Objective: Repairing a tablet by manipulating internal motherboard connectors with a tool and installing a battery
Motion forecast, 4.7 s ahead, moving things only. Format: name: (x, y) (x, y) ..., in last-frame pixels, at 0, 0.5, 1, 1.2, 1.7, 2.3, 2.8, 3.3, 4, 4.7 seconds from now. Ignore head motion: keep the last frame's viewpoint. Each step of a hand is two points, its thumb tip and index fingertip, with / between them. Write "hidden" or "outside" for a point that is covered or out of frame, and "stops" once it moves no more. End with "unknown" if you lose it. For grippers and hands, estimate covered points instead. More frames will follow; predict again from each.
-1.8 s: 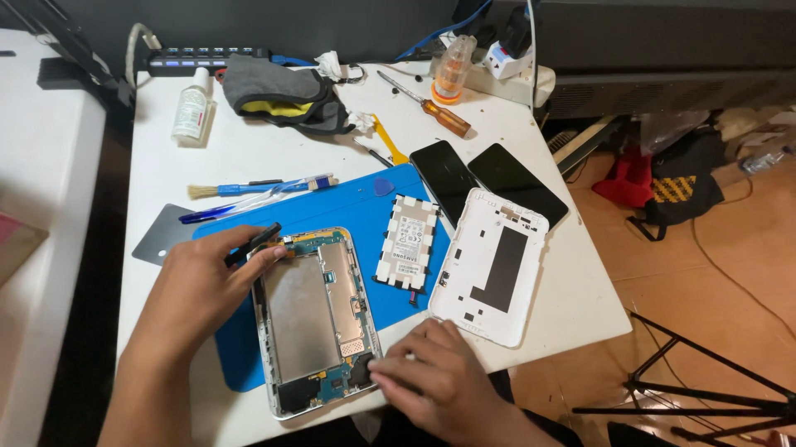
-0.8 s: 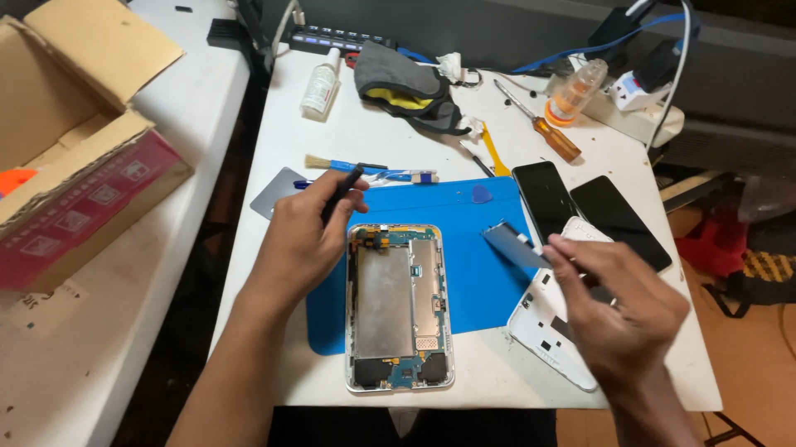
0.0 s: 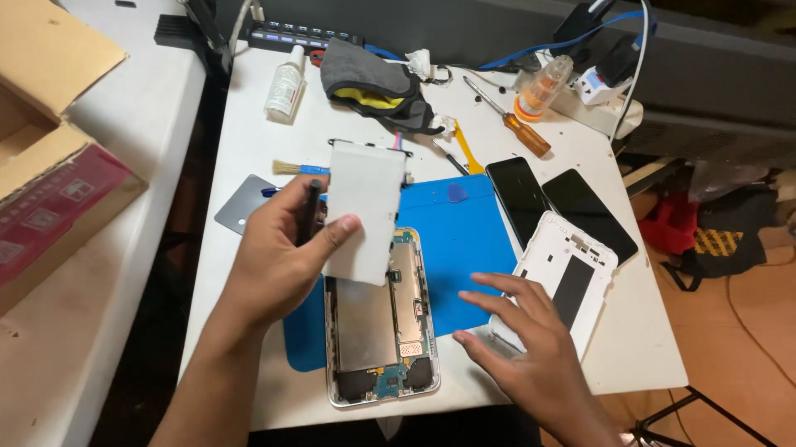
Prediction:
Samsung tablet battery: (362, 211) (297, 239) (314, 333) (313, 337) (316, 336) (327, 344) (359, 325) (356, 307) (356, 330) (362, 310)
black precision screwdriver: (307, 211) (246, 231) (270, 322) (267, 320) (274, 322) (287, 336) (326, 317) (297, 352) (283, 337) (301, 324)
white tablet back cover: (560, 283) (502, 307) (480, 306) stops
small teal-handled tool: hidden hidden hidden (380, 256) (389, 240) (402, 256) (403, 256) hidden hidden hidden
left hand: (355, 219)/(349, 195) (290, 228)/(265, 174) (291, 319)/(289, 275) (291, 319)/(292, 275) (297, 321)/(295, 275) (312, 337)/(308, 278) (347, 320)/(336, 278) (320, 342)/(340, 318) (327, 324)/(325, 289) (337, 313)/(343, 298)
right hand: (460, 338)/(460, 294) (461, 399)/(451, 355) (395, 298)/(389, 280) (356, 266)/(355, 249) (362, 244)/(353, 239) (379, 268)/(365, 257) (395, 268)/(372, 255) (424, 370)/(415, 364) (407, 404)/(397, 376) (395, 390)/(408, 370)

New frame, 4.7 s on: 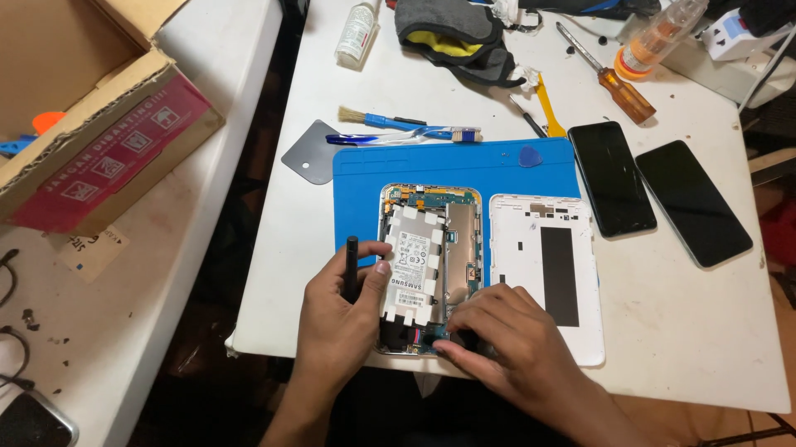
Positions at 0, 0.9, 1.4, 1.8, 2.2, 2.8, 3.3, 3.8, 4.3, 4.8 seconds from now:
black precision screwdriver: (351, 269) (367, 268) (375, 277) (374, 280) (369, 283) (366, 292) (359, 286) (383, 291) (351, 277) (388, 322)
small teal-handled tool: hidden hidden hidden hidden hidden (450, 199) (447, 197) (447, 203) (446, 203) (475, 332)
left hand: (386, 263)/(393, 250) (400, 272)/(393, 244) (408, 284)/(394, 254) (412, 293)/(389, 256) (408, 296)/(386, 251) (403, 309)/(388, 252) (393, 290)/(394, 273) (420, 334)/(401, 259) (392, 303)/(383, 262) (407, 339)/(406, 316)
right hand: (436, 348)/(451, 331) (438, 358)/(445, 315) (440, 366)/(444, 324) (442, 363)/(431, 331) (446, 367)/(432, 325) (434, 210)/(419, 185) (421, 206)/(414, 199) (422, 225)/(414, 203) (421, 223)/(414, 205) (450, 348)/(445, 325)

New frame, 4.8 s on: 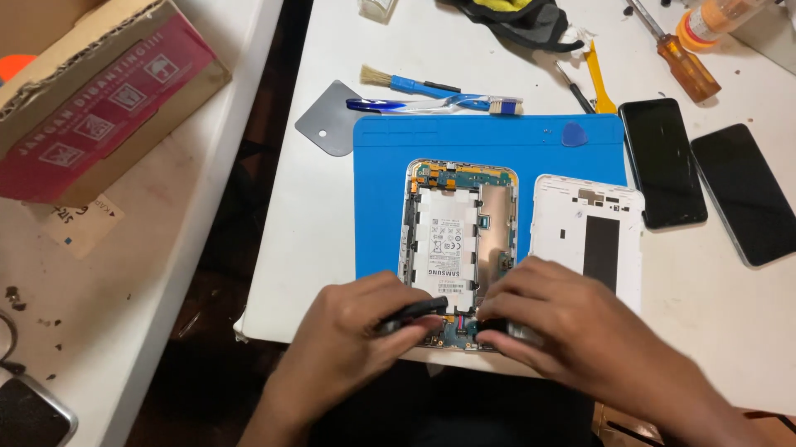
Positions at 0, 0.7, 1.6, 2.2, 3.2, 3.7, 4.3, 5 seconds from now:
black precision screwdriver: (413, 312) (462, 358) (468, 377) (462, 347) (439, 337) (438, 339) (347, 328) (386, 314)
left hand: (433, 331)/(433, 307) (462, 353)/(462, 326) (464, 365)/(464, 332) (458, 359)/(459, 329) (455, 362)/(453, 332) (458, 365)/(463, 302) (350, 307)/(412, 327) (419, 292)/(435, 316)
right hand: (481, 344)/(475, 318) (476, 350)/(470, 326) (479, 370)/(470, 333) (471, 363)/(474, 324) (472, 360)/(465, 290) (462, 354)/(459, 286) (460, 357)/(474, 307) (461, 355)/(470, 324)

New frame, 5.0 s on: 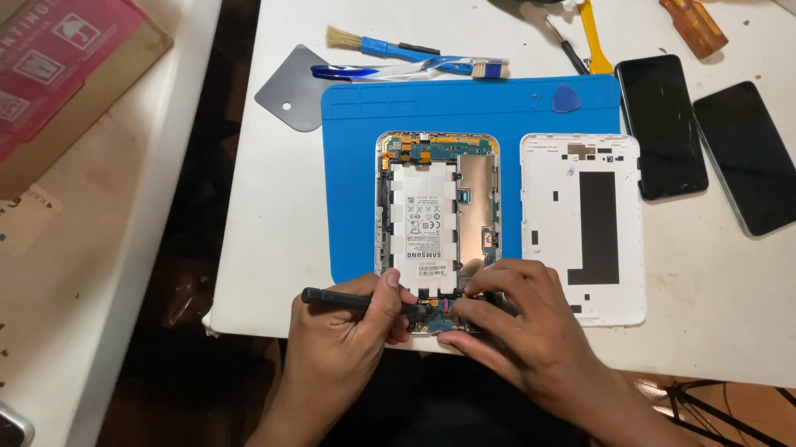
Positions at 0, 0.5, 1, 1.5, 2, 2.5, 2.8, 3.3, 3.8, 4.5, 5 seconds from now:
black precision screwdriver: (361, 302) (360, 304) (372, 296) (360, 276) (342, 267) (318, 264) (298, 263) (350, 298) (372, 297) (366, 281) (360, 270)
small teal-handled tool: hidden hidden hidden hidden (584, 98) (560, 101) (543, 148) (502, 261) hidden hidden hidden
left hand: (395, 277)/(415, 302) (401, 283)/(417, 304) (420, 277)/(421, 310) (404, 255)/(423, 293) (380, 248)/(396, 249) (351, 242)/(371, 242) (323, 236)/(346, 235) (397, 275)/(406, 254) (435, 282)/(436, 268) (415, 264)/(409, 261) (415, 255)/(408, 252)
right hand: (445, 341)/(454, 309) (441, 341)/(458, 309) (444, 337)/(455, 307) (446, 345)/(455, 308) (549, 108)/(548, 106) (539, 116)/(546, 113) (533, 122)/(545, 122) (460, 271)/(473, 265) (443, 276)/(447, 271) (437, 287)/(421, 257) (444, 298)/(419, 247)

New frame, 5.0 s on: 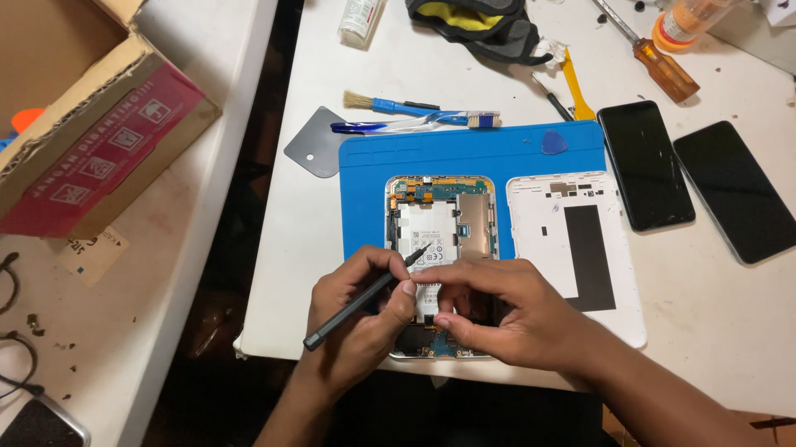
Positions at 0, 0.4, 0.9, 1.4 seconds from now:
black precision screwdriver: (364, 299) (367, 288) (362, 235) (363, 245)
left hand: (411, 285)/(406, 283) (414, 273)/(409, 265) (394, 220)/(386, 218) (394, 223)/(390, 219)
right hand: (437, 323)/(413, 278) (442, 305)/(417, 266) (416, 286)/(397, 237) (430, 260)/(428, 242)

